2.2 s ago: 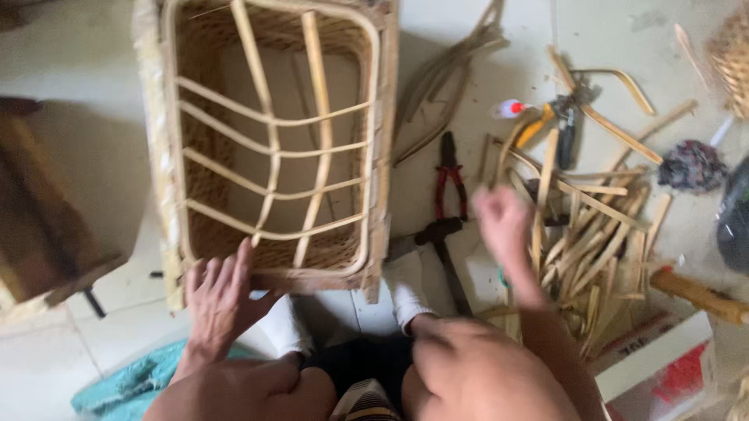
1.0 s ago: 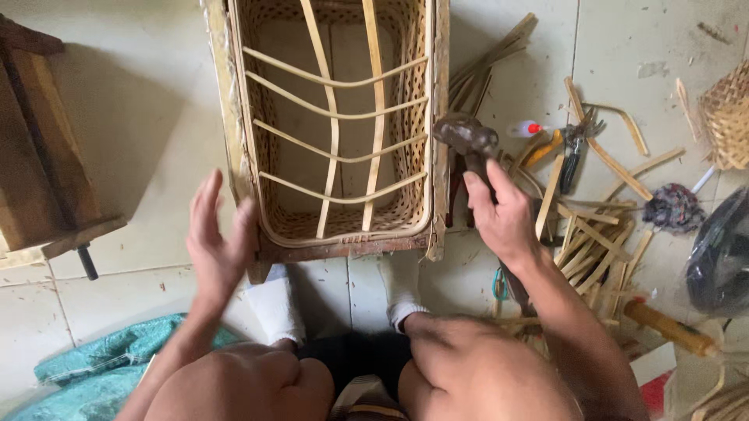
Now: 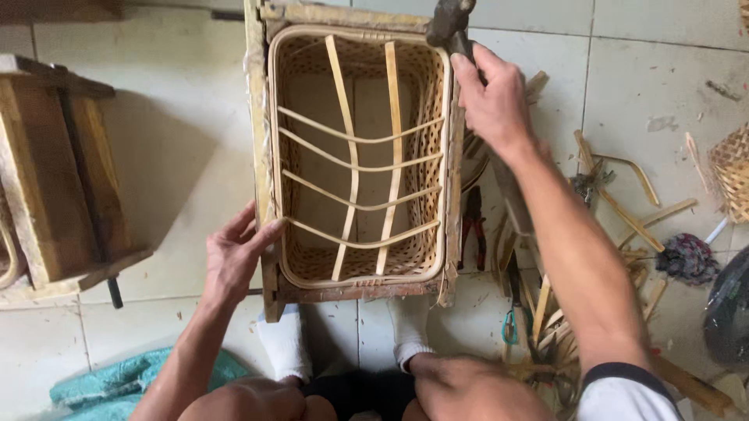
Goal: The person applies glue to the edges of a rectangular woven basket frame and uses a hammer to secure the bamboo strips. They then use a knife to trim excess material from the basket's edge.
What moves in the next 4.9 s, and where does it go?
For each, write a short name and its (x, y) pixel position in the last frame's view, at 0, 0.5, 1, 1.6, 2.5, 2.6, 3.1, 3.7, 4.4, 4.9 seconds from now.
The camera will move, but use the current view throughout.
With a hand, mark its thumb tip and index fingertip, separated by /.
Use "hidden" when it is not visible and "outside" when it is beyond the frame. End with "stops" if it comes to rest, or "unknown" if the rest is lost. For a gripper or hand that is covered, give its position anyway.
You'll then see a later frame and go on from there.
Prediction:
dark-headed hammer: (463, 56) (484, 73) (391, 37) (285, 70) (296, 222) (298, 237) (333, 315) (390, 317) (436, 320) (459, 321)
left hand: (278, 224)/(265, 196) (275, 230)/(261, 200) (285, 221)/(273, 193) (295, 251)/(281, 222) (309, 294)/(268, 238) (304, 293)/(268, 238) (297, 297)/(262, 244) (298, 301)/(259, 247) (330, 301)/(321, 280) (328, 299)/(321, 282)
right hand: (464, 60)/(457, 71) (478, 75)/(471, 84) (384, 34)/(391, 53) (301, 79)/(308, 86) (314, 232)/(300, 195) (317, 250)/(304, 214) (362, 320)/(341, 291) (409, 323)/(400, 292) (452, 336)/(448, 304) (474, 335)/(468, 313)

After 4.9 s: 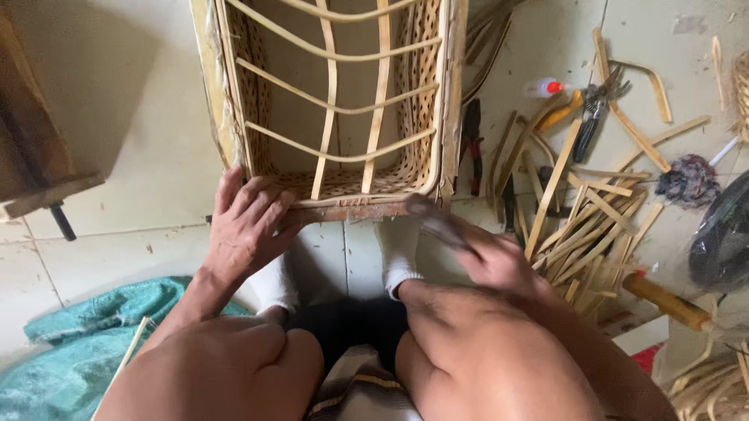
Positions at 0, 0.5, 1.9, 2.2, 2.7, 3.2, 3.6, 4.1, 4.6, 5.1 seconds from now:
dark-headed hammer: (447, 230) (385, 225) (237, 140) (233, 142) (227, 12) outside outside outside outside outside
left hand: (303, 216)/(293, 195) (306, 213)/(291, 184) (266, 177)/(246, 142) (267, 173)/(250, 142) (256, 148)/(246, 121) (252, 138)/(246, 116) (253, 139)/(248, 120) (255, 137)/(245, 113) (300, 212)/(303, 172) (306, 209)/(296, 186)
right hand: (463, 248)/(457, 224) (418, 237)/(407, 204) (302, 157)/(281, 123) (296, 156)/(277, 119) (271, 35)/(269, 18) outside outside outside outside outside

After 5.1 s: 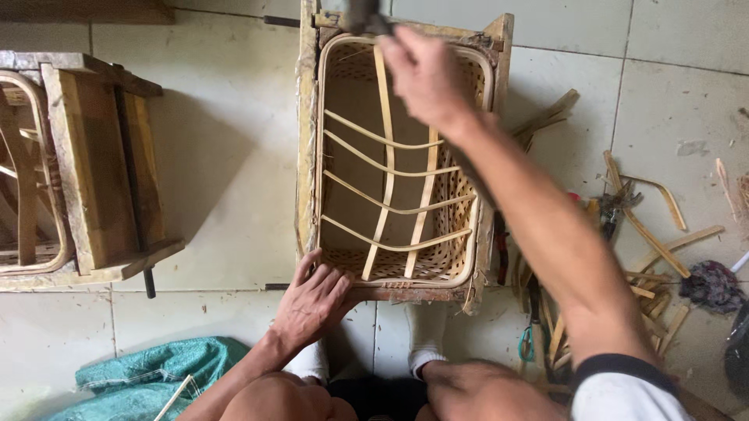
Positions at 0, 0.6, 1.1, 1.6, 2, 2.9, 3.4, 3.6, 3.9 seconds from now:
dark-headed hammer: (379, 28) (530, 81) (521, 306) (481, 340) (486, 327) stops
small glue bottle with red cap: (567, 200) (567, 200) (567, 200) (567, 200) (567, 200) (575, 177) (449, 68) (428, 56) (425, 48)
left hand: (354, 298)/(349, 277) (349, 302)/(339, 285) (350, 306)/(351, 280) (352, 306)/(352, 286) (345, 314)/(352, 283) (289, 173)/(300, 162) (323, 101)/(315, 81) (326, 99)/(311, 75) (327, 98)/(310, 74)
right hand: (384, 48)/(386, 73) (527, 92)/(512, 100) (504, 316)/(502, 297) (467, 344)/(480, 334) (482, 328)/(491, 320) (560, 176)/(573, 164) (442, 92)/(453, 57) (428, 80)/(435, 42) (429, 68)/(431, 34)

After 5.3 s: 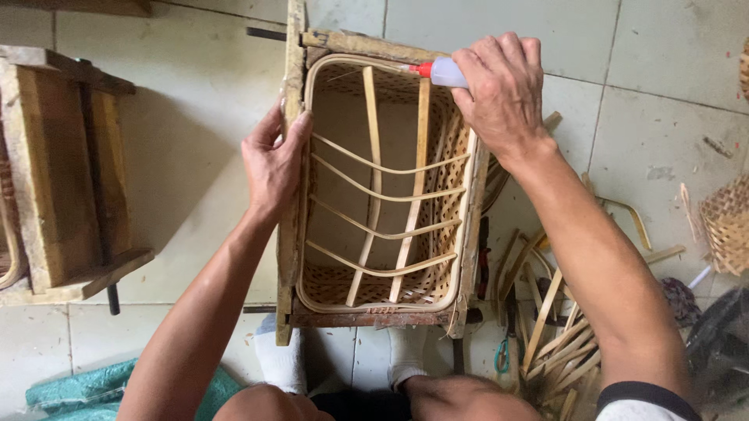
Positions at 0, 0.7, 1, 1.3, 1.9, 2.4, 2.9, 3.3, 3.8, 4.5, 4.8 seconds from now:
small glue bottle with red cap: (445, 72) (472, 78) (488, 81) (505, 84) (511, 83) (524, 157) (481, 177) (481, 177) (476, 215) (470, 260) (467, 263)
right hand: (462, 80)/(463, 66) (483, 91)/(486, 73) (501, 89)/(504, 76) (519, 93)/(523, 78) (525, 97)/(530, 81) (508, 176)/(520, 166) (475, 181)/(475, 189) (475, 181)/(474, 193) (470, 217)/(471, 226) (465, 261)/(464, 269) (464, 266)/(463, 272)

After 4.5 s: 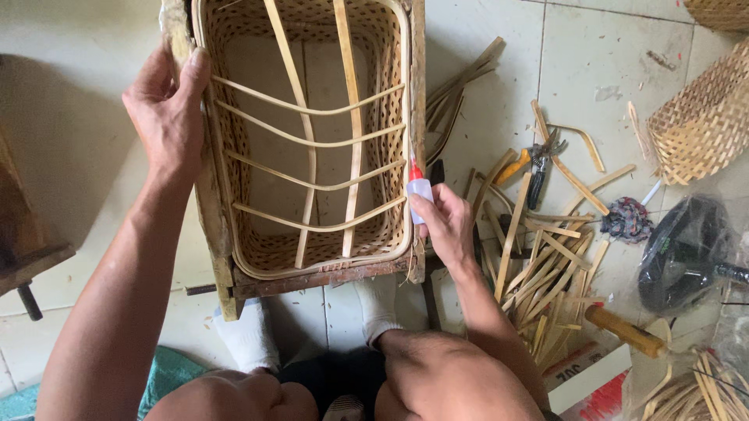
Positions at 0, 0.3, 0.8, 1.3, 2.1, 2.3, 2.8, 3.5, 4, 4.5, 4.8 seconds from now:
small glue bottle with red cap: (419, 194) (418, 198) (416, 248) (414, 285) (416, 165) (417, 169) (418, 136) (415, 262) (418, 261) (436, 266) (390, 261)
left hand: (201, 57)/(189, 34) (198, 59)/(188, 35) (196, 58)/(181, 29) (190, 64)/(187, 84) (232, 240)/(206, 204) (232, 240)/(207, 205) (233, 238)/(209, 205) (254, 276)/(221, 231) (252, 276)/(221, 229) (252, 274)/(223, 229) (256, 271)/(225, 224)
right hand: (415, 197)/(418, 206) (415, 202)/(417, 211) (414, 252)/(416, 260) (413, 289)/(414, 294) (412, 166)/(415, 178) (414, 172)/(417, 182) (415, 139)/(414, 147) (415, 272)/(416, 243) (426, 273)/(420, 248) (437, 274)/(436, 251) (396, 271)/(388, 248)

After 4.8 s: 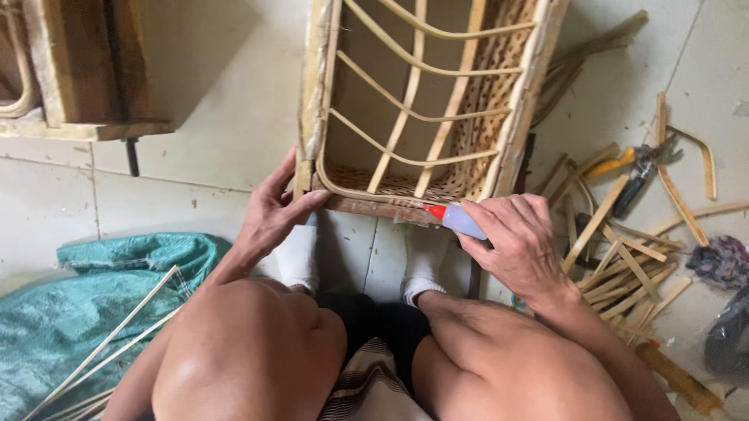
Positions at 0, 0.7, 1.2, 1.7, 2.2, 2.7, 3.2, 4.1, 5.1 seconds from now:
small glue bottle with red cap: (460, 220) (430, 206) (421, 208) (415, 204) (364, 87) (337, 86) (329, 72) (349, 6) outside
left hand: (322, 194)/(302, 142) (328, 194)/(305, 140) (330, 191)/(306, 138) (323, 189)/(307, 138) (321, 165)/(313, 137) (321, 161)/(312, 136) (321, 162)/(313, 137) (322, 165)/(313, 140) (319, 169)/(310, 143)
right hand: (463, 233)/(464, 204) (436, 215)/(432, 185) (423, 217)/(422, 189) (419, 212)/(417, 186) (378, 70)/(359, 60) (345, 65)/(330, 58) (334, 44)/(320, 36) outside outside

